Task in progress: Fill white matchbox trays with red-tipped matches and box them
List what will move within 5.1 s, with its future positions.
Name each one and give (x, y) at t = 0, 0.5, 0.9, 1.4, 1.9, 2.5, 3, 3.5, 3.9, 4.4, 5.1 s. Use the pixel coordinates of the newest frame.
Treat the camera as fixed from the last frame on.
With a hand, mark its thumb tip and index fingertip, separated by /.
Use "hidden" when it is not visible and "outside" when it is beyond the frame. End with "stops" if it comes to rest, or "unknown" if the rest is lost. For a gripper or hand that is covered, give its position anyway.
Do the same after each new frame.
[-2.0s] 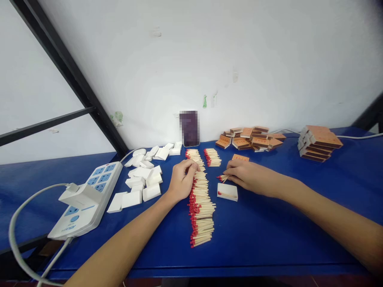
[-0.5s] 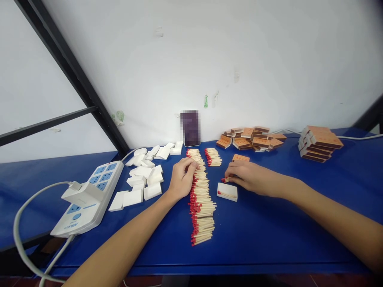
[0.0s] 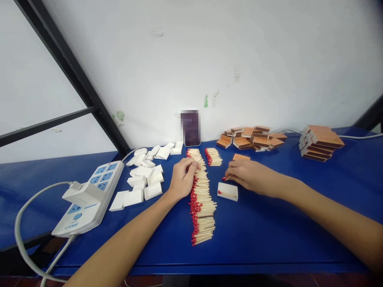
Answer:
small bunch of red-tipped matches: (227, 178) (226, 174) (227, 173) (228, 186) stops
right hand: (229, 177)/(228, 182) (231, 173)/(230, 176) (230, 174)/(230, 178) (226, 189)/(231, 193) (224, 189)/(224, 193) (228, 190)/(222, 190) (234, 176)/(237, 181) (232, 176)/(236, 181) (225, 187)/(229, 185) (227, 194)/(226, 185) (223, 187)/(218, 177)

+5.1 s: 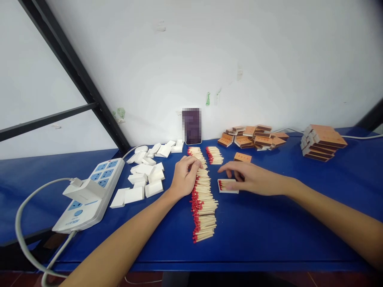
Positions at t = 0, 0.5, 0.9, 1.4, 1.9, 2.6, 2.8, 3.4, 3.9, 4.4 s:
small bunch of red-tipped matches: hidden hidden hidden hidden hidden hidden hidden (215, 162) (220, 168) (219, 169)
right hand: (225, 185)/(219, 175) (222, 165)/(216, 163) (235, 159)/(229, 155) (235, 170)/(241, 174) (242, 172)/(232, 169) (239, 167)/(237, 173) (231, 164)/(223, 160) (217, 164)/(214, 162) (221, 169)/(218, 171) (223, 167)/(220, 168)

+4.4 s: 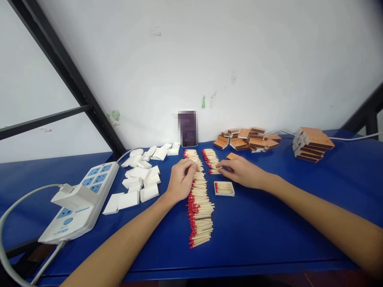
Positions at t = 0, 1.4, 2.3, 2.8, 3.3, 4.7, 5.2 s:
left hand: (196, 164)/(198, 174) (196, 164)/(198, 174) (194, 163)/(197, 173) (185, 159)/(190, 167) (186, 159)/(190, 167) stops
right hand: (219, 170)/(216, 170) (218, 174)/(219, 176) (219, 177)/(220, 179) (220, 174)/(216, 175) (219, 174)/(216, 176) (220, 172)/(215, 173) (220, 174)/(219, 179)

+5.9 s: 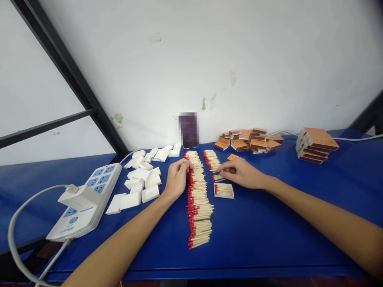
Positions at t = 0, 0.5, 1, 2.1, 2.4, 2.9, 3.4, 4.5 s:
right hand: (221, 173)/(216, 175) (220, 173)/(216, 175) (220, 173)/(214, 172) (218, 181)/(215, 176) (218, 176)/(220, 179) (223, 176)/(226, 179) (227, 174)/(224, 179) (226, 173)/(225, 174)

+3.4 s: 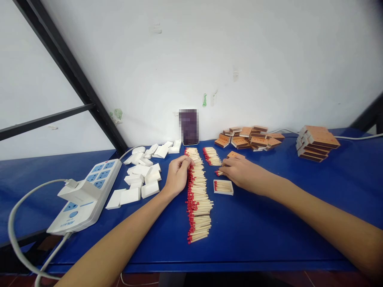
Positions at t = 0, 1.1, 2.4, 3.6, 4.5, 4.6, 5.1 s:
small bunch of red-tipped matches: (221, 173) (221, 171) (224, 180) (222, 189) (220, 186) (220, 186) (224, 183)
right hand: (227, 171)/(224, 176) (225, 170)/(225, 171) (226, 179)/(226, 184) (227, 200)/(226, 188) (228, 188)/(224, 194) (226, 186)/(219, 186) (228, 194)/(223, 184)

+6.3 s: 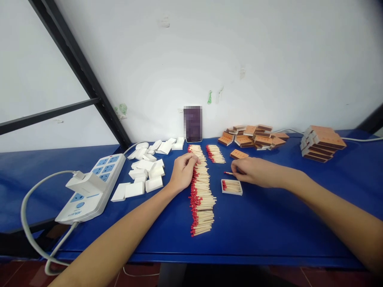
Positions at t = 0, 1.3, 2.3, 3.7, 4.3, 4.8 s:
right hand: (235, 176)/(238, 178) (237, 186)/(232, 185) (229, 193)/(221, 180) (222, 166)/(218, 168) (220, 165)/(217, 165) (222, 163)/(216, 162)

